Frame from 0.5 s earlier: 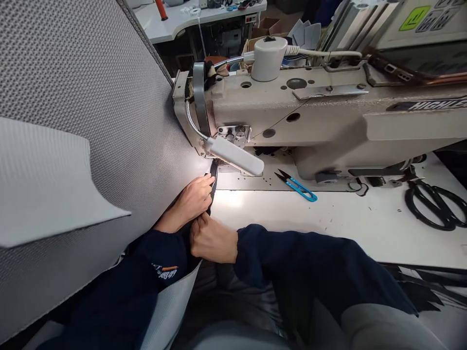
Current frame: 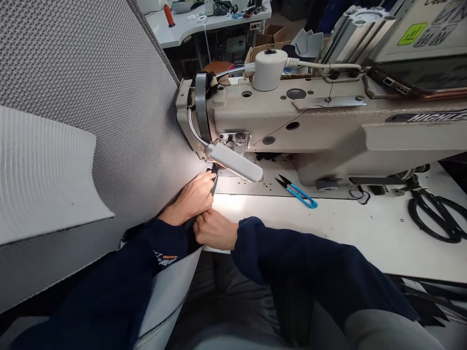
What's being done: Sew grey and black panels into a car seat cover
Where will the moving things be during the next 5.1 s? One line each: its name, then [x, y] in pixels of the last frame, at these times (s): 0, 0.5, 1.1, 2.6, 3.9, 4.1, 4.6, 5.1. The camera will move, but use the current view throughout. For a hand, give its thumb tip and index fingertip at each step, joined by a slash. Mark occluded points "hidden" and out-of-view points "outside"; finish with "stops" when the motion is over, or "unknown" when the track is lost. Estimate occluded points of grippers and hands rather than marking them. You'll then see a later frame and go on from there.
grey and black car seat cover: [102, 156] [102, 153] [98, 149] [108, 141] [103, 137] [97, 133] [99, 144] [106, 117]
left hand: [206, 192]/[214, 189] [204, 203]/[206, 208] [210, 191]/[212, 195] [207, 182]/[213, 179] [209, 180]/[218, 176] [204, 190]/[210, 190] [168, 241]/[162, 258] [198, 282]/[205, 280]
right hand: [200, 226]/[199, 227] [200, 229]/[198, 227] [205, 213]/[204, 213] [212, 202]/[209, 201] [219, 190]/[218, 194] [222, 191]/[215, 189] [207, 256]/[195, 239] [170, 233]/[166, 232]

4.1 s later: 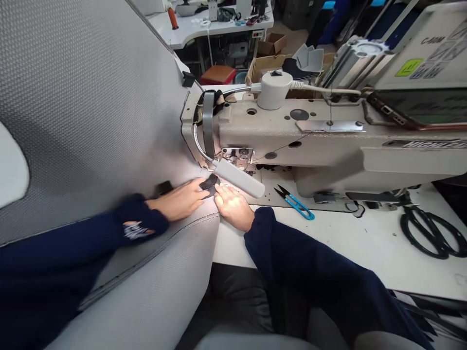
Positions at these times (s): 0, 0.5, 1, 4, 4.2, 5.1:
grey and black car seat cover: [98, 141] [101, 155] [109, 126] [120, 163] [117, 162] [121, 145]
left hand: [204, 199]/[209, 199] [167, 255]/[160, 271] [197, 298]/[204, 296] [208, 193]/[210, 195] [211, 193]/[212, 195] [144, 178]/[183, 174]
right hand: [221, 200]/[215, 197] [205, 269]/[193, 250] [169, 243]/[164, 242] [231, 236]/[216, 228] [231, 237]/[219, 235] [199, 247]/[180, 239]

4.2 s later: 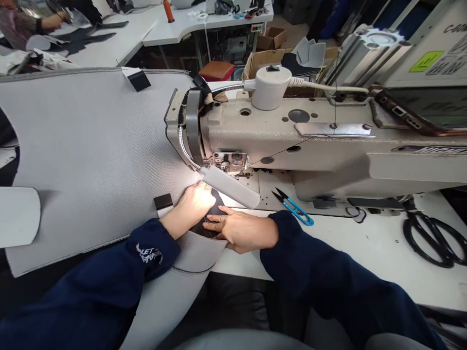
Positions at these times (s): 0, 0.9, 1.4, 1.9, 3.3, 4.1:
grey and black car seat cover: [102, 165] [104, 147] [117, 170] [124, 159] [120, 164] [118, 178]
left hand: [206, 197]/[208, 198] [129, 185]/[173, 178] [146, 250]/[162, 244] [197, 195]/[201, 190] unknown
right hand: [225, 244]/[213, 241] [192, 254]/[172, 246] [204, 253]/[187, 233] [207, 228]/[199, 210] [209, 243]/[195, 232] [219, 269]/[182, 267]

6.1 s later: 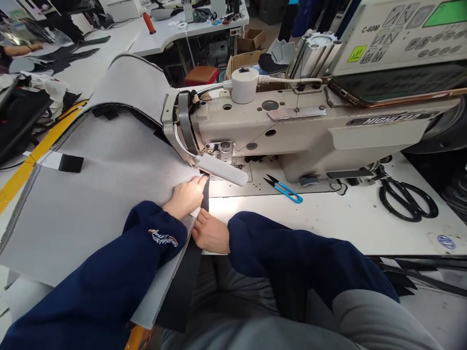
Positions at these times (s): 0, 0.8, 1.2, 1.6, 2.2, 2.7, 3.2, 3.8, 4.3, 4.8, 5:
grey and black car seat cover: [113, 180] [117, 176] [113, 186] [114, 185] [118, 180] [116, 182] [118, 173] [122, 166] [124, 161] stops
left hand: [199, 190]/[204, 181] [204, 190]/[206, 187] [193, 230]/[198, 212] [176, 236]/[186, 222] [188, 226]/[196, 209] [193, 219]/[201, 204] [197, 206]/[202, 192] [198, 189]/[202, 181] [198, 196]/[206, 186] [203, 194]/[209, 194] [205, 187]/[211, 189]
right hand: [190, 231]/[192, 229] [190, 257]/[185, 246] [190, 270]/[182, 254] [188, 280]/[175, 274] [193, 265]/[189, 248] [191, 254]/[188, 245] [189, 246]/[187, 236] [192, 239]/[189, 227] [191, 242]/[187, 230] [199, 235]/[200, 239] [201, 225]/[201, 232]

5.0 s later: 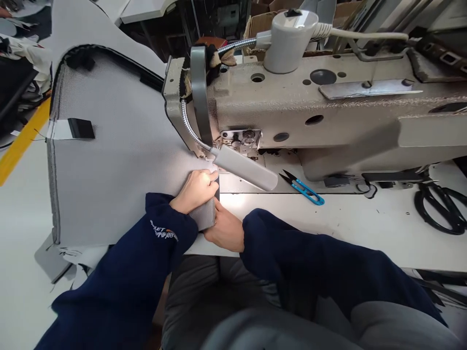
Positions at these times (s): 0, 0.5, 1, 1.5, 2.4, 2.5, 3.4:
grey and black car seat cover: [120, 146] [124, 154] [123, 157] [121, 150] [128, 133] [126, 130] [127, 114]
left hand: [212, 181]/[217, 183] [189, 235]/[212, 224] [206, 219]/[219, 211] [205, 211]/[218, 208] [200, 190]/[214, 192] [200, 187]/[214, 190] [202, 169]/[212, 172]
right hand: [206, 223]/[206, 230] [186, 273]/[189, 243] [186, 259]/[190, 238] [180, 259]/[193, 224] [177, 231]/[188, 201] [177, 228]/[189, 198] [176, 200]/[189, 184]

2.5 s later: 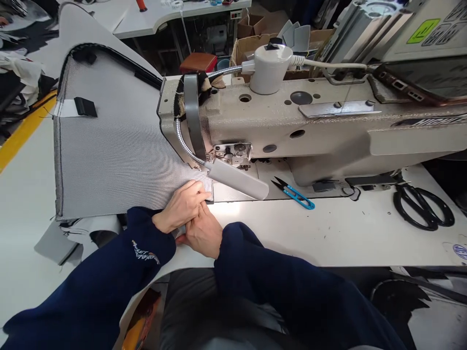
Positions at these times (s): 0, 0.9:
grey and black car seat cover: [120, 144] [122, 129]
left hand: [196, 198]/[210, 199] [197, 179]/[207, 181]
right hand: [173, 241]/[185, 209] [171, 212]/[184, 194]

